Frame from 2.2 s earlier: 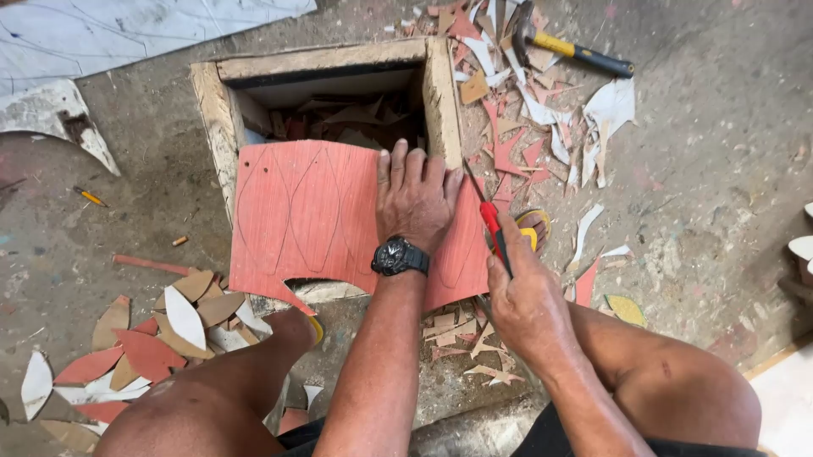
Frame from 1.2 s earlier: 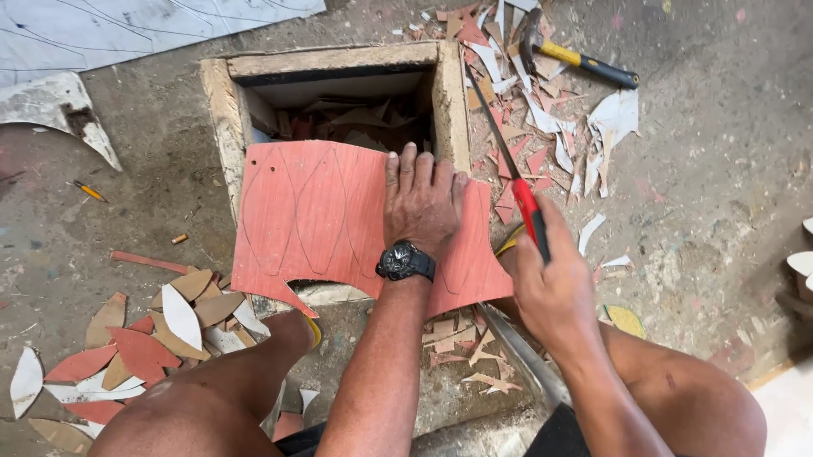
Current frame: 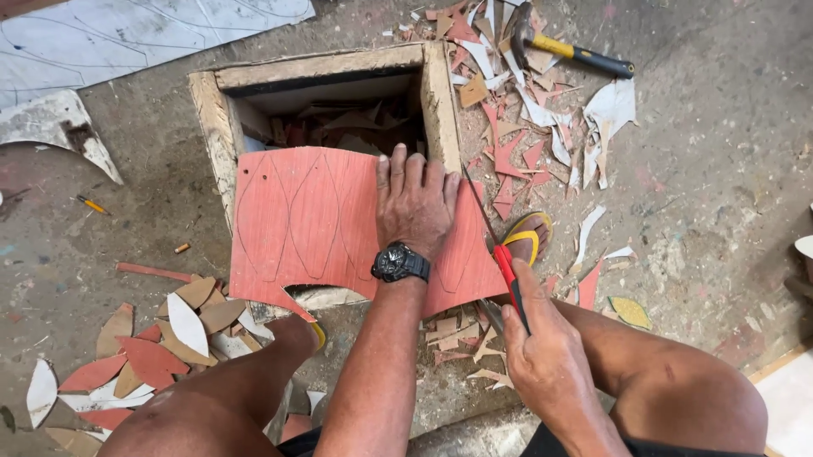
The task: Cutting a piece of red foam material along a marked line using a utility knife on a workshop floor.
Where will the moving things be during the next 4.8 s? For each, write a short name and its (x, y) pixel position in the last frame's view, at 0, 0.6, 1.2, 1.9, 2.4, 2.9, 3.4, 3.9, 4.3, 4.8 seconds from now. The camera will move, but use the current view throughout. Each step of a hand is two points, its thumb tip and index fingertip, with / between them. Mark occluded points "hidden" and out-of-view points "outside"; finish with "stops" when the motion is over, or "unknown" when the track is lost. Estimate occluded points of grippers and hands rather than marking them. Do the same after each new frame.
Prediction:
red sheet with drawn leaf outlines: (358, 226) (356, 226) (355, 245) (340, 255) (338, 258) (342, 256) (342, 253) (345, 258) (343, 251) (346, 251)
red-handled saw knife: (500, 253) (501, 254) (487, 253) (465, 246) (462, 239) (478, 268) (495, 302) (473, 251) (472, 247) (480, 264)
left hand: (453, 174)/(437, 169) (452, 174)/(436, 167) (457, 196)/(437, 198) (429, 191)/(412, 200) (437, 189)/(415, 198) (429, 194)/(417, 197) (426, 190)/(415, 201) (435, 207)/(422, 184) (450, 305)/(434, 215) (437, 300)/(436, 213)
right hand: (509, 314)/(520, 260) (511, 314)/(520, 258) (488, 306)/(502, 259) (478, 304)/(484, 248) (474, 283)/(472, 231) (493, 328)/(496, 273) (518, 378)/(519, 315) (490, 293)/(486, 240) (482, 293)/(479, 244) (488, 315)/(482, 259)

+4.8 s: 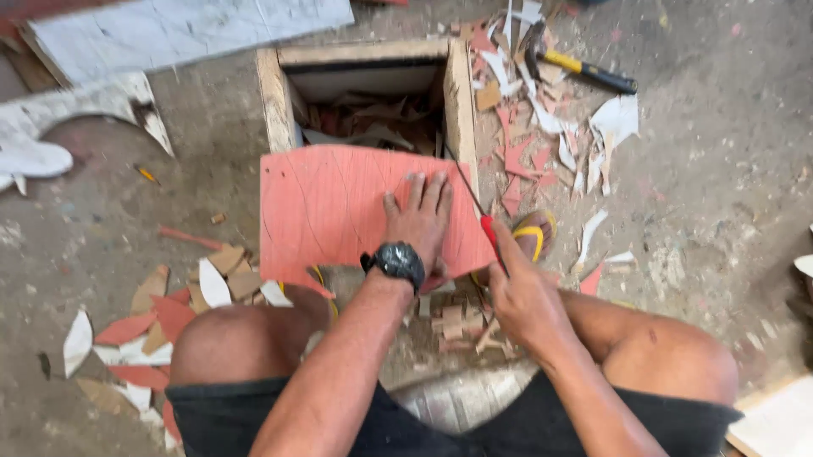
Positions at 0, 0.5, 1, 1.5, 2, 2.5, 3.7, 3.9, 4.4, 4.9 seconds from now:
red-handled saw knife: (485, 220) (508, 263) (499, 246) (481, 213) (482, 211) (496, 240) (508, 254) (481, 215) (474, 217) (469, 212)
left hand: (445, 265)/(450, 186) (437, 280)/(446, 186) (434, 273)/(449, 189) (435, 266)/(448, 186) (422, 281)/(451, 208) (425, 280)/(455, 210) (432, 286)/(451, 200) (421, 273)/(452, 205) (434, 284)/(449, 208) (436, 284)/(449, 207)
right hand: (490, 261)/(487, 219) (528, 327)/(530, 277) (512, 300)/(512, 251) (486, 255)/(483, 213) (489, 256)/(487, 211) (504, 286)/(496, 235) (525, 309)/(521, 260) (483, 261)/(482, 215) (484, 259)/(480, 215) (477, 250)/(477, 209)

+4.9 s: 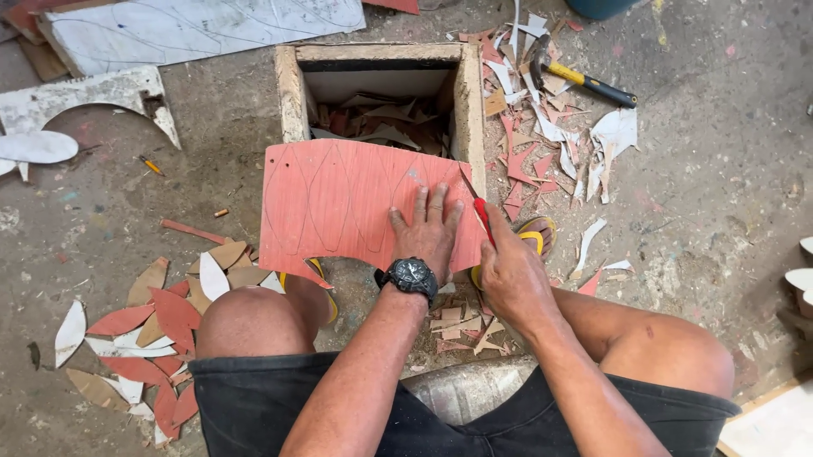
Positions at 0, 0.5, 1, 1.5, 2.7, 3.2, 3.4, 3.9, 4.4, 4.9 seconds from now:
red-handled saw knife: (480, 207) (516, 265) (508, 259) (499, 246) (503, 255) (496, 240) (521, 283) (499, 239) (499, 241) (490, 233)
left hand: (444, 280)/(458, 204) (447, 283)/(450, 195) (438, 276)/(451, 197) (445, 284)/(453, 197) (447, 284)/(451, 195) (448, 284)/(450, 195) (444, 284)/(450, 194) (425, 280)/(453, 208) (412, 261)/(459, 218) (420, 247)/(461, 219)
right hand: (488, 244)/(487, 204) (533, 328)/(537, 279) (521, 321)/(524, 268) (510, 298)/(515, 251) (516, 310)/(515, 260) (509, 288)/(498, 242) (539, 351)/(546, 298) (512, 283)/(508, 238) (512, 288)/(508, 242) (496, 275)/(496, 228)

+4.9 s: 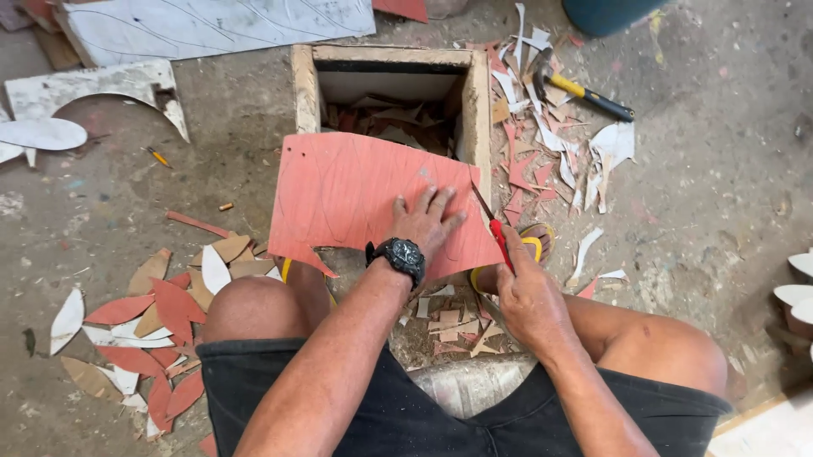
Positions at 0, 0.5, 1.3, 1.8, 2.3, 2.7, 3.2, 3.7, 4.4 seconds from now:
red-handled saw knife: (495, 227) (489, 217) (508, 253) (494, 230) (493, 232) (498, 230) (523, 270) (509, 253) (522, 276)
left hand: (425, 243)/(465, 217) (431, 237)/(466, 219) (409, 266)/(464, 214) (432, 239)/(465, 217) (434, 239)/(464, 216) (414, 249)/(453, 230) (399, 266)/(456, 222) (410, 258)/(454, 223) (402, 268)/(456, 223)
right hand: (501, 268)/(501, 223) (492, 257)/(496, 217) (520, 301)/(520, 254) (498, 267)/(500, 226) (511, 301)/(513, 254) (513, 270)/(507, 228) (539, 327)/(542, 280) (526, 307)/(527, 259) (543, 339)/(546, 288)

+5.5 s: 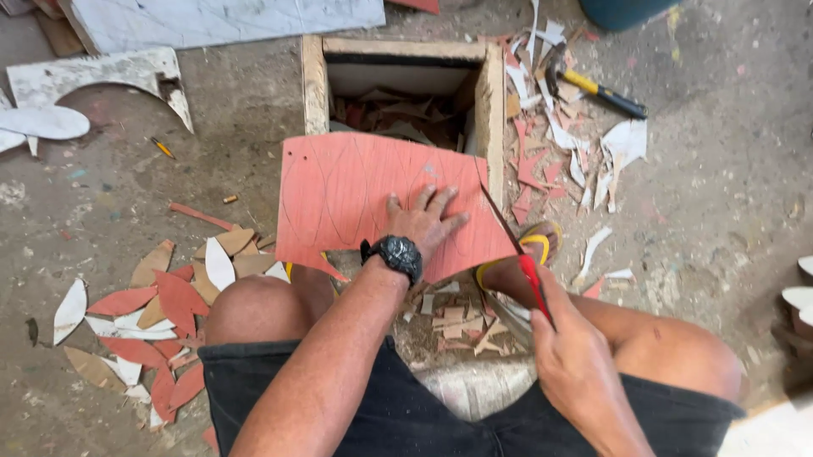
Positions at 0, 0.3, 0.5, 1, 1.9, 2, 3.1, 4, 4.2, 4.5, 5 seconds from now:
red-handled saw knife: (522, 255) (514, 243) (505, 227) (501, 232) (526, 269) (515, 253) (523, 262) (534, 275) (523, 241) (515, 249) (509, 239)
left hand: (409, 275)/(465, 214) (403, 268)/(462, 210) (422, 235)/(466, 214) (405, 275)/(463, 214) (403, 265)/(463, 210) (402, 259)/(464, 208) (415, 286)/(467, 218) (406, 252)/(457, 204) (412, 249)/(458, 204) (409, 253)/(458, 203) (404, 261)/(458, 202)
right hand: (538, 314)/(538, 265) (527, 291)/(527, 242) (506, 268)/(506, 220) (506, 273)/(511, 226) (536, 334)/(542, 282) (523, 304)/(523, 255) (536, 319)/(545, 270) (552, 344)/(559, 291) (535, 305)/(539, 256) (529, 306)/(530, 260) (515, 288)/(524, 244)

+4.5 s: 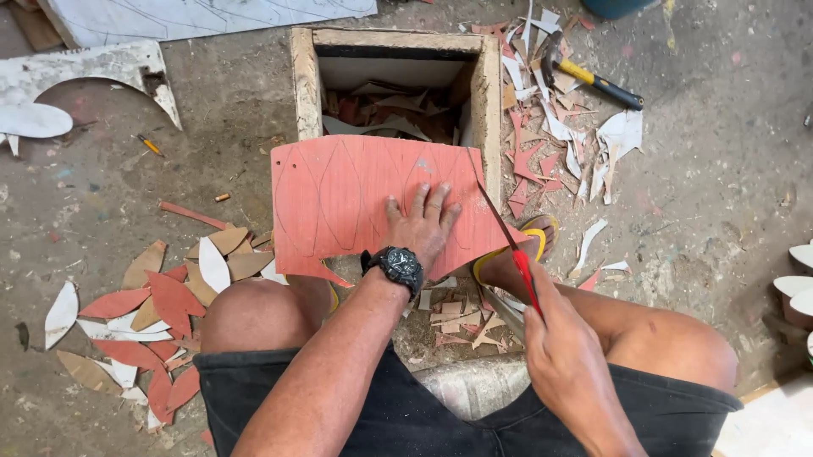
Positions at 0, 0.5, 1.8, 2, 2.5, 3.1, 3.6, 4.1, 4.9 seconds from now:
red-handled saw knife: (516, 250) (509, 240) (542, 270) (543, 259) (551, 266) (526, 235) (532, 241) (545, 239) (536, 253)
left hand: (407, 253)/(455, 201) (401, 260)/(455, 200) (413, 261)/(462, 199) (422, 259)/(458, 191) (420, 246)/(459, 196) (418, 260)/(459, 194) (411, 241)/(456, 189) (419, 242)/(453, 189) (467, 132)/(452, 140)
right hand: (531, 309)/(530, 261) (516, 290)/(524, 244) (557, 336)/(563, 285) (556, 321)/(565, 273) (572, 328)/(571, 279) (540, 286)/(542, 239) (555, 296)/(553, 247) (571, 291)/(566, 246) (563, 318)/(564, 271)

